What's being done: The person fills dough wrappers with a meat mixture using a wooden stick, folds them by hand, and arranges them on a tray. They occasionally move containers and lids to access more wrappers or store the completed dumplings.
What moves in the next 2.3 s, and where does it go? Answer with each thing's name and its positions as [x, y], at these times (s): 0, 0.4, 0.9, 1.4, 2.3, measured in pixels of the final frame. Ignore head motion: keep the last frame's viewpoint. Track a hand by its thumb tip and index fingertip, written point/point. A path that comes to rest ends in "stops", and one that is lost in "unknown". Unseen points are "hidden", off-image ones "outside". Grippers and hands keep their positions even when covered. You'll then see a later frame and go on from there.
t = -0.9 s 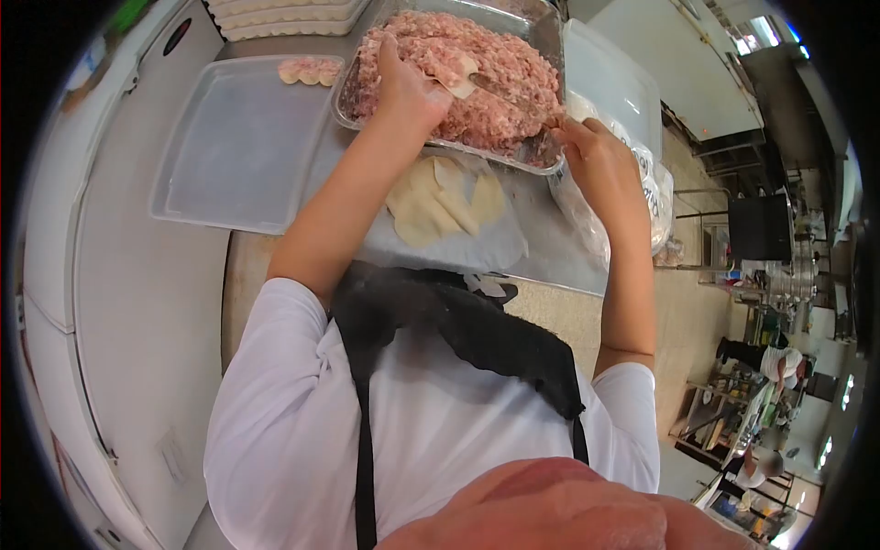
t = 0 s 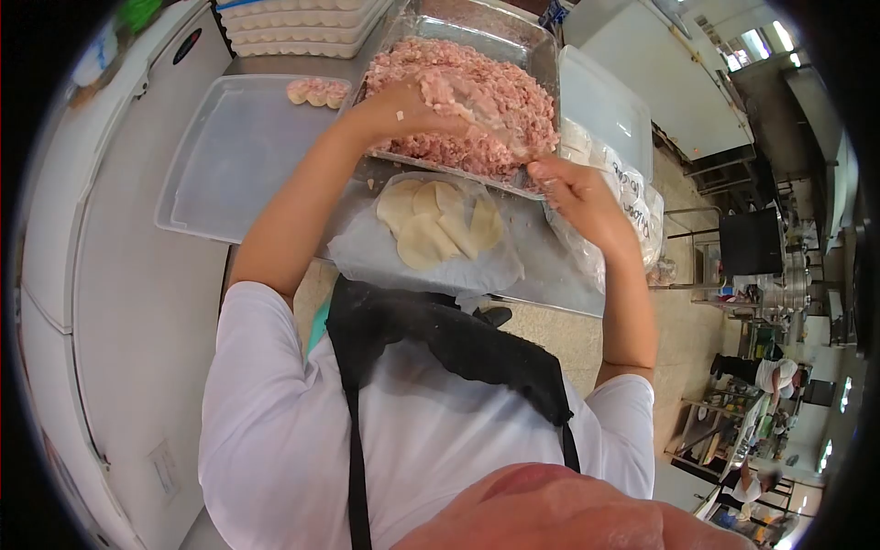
meat-filled dumpling wrapper: [437, 94] [451, 98] [450, 104] [441, 89] [276, 98]
flat filling stick: [495, 135] [495, 127] [481, 131] [483, 111] hidden
left hand: [459, 134]/[458, 90] [470, 124]/[460, 98] [458, 138]/[468, 96] [464, 115]/[451, 77] [285, 98]/[268, 60]
right hand: [542, 178]/[530, 171] [540, 166]/[535, 148] [538, 165]/[524, 157] [531, 161]/[525, 143] [535, 143]/[527, 136]

